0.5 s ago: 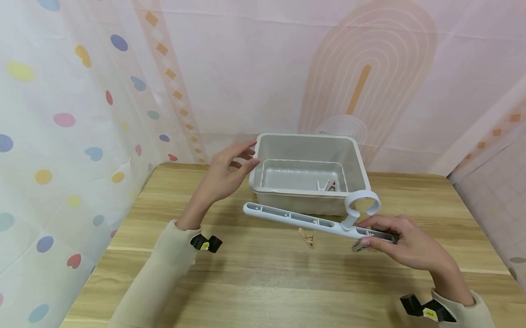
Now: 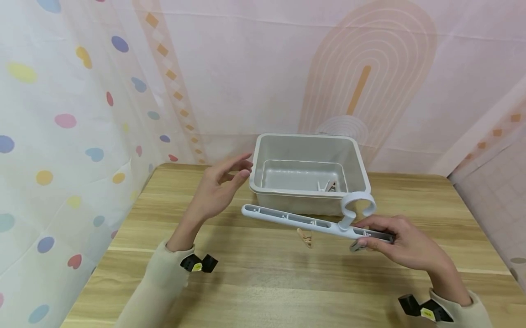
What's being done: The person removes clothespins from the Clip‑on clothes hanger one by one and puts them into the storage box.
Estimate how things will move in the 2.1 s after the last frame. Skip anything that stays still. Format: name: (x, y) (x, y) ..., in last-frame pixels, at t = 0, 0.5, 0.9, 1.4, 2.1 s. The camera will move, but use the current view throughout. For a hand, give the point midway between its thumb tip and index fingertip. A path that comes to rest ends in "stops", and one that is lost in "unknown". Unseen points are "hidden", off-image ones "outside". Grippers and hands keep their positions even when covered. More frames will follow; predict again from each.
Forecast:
left hand: (240, 163) (236, 178) (240, 191) (251, 210) (268, 224)

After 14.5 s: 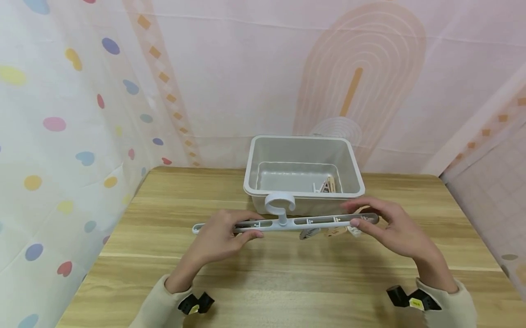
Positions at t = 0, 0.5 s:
pale blue clip hanger: (283, 224) (271, 219)
white clothespin: (353, 231) (347, 222)
beige clothespin: (336, 231) (328, 223)
left hand: (253, 229) (243, 227)

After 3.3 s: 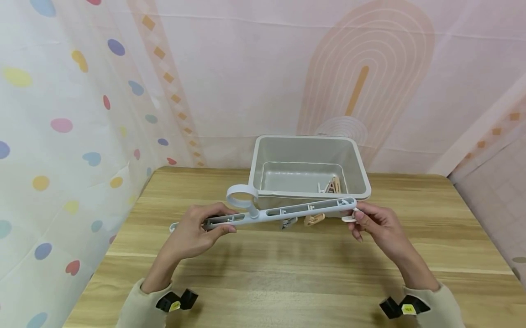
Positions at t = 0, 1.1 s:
white clothespin: (350, 217) (356, 189)
right hand: (336, 213) (343, 195)

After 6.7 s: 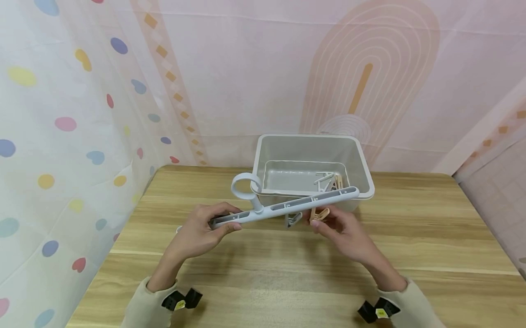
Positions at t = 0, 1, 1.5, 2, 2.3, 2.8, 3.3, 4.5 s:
beige clothespin: (319, 214) (328, 213) (329, 217) stops
left hand: (231, 222) (229, 224) (227, 228) (225, 229) stops
right hand: (297, 216) (309, 216) (308, 221) (306, 221) (309, 222) (307, 222) (305, 221) (310, 226)

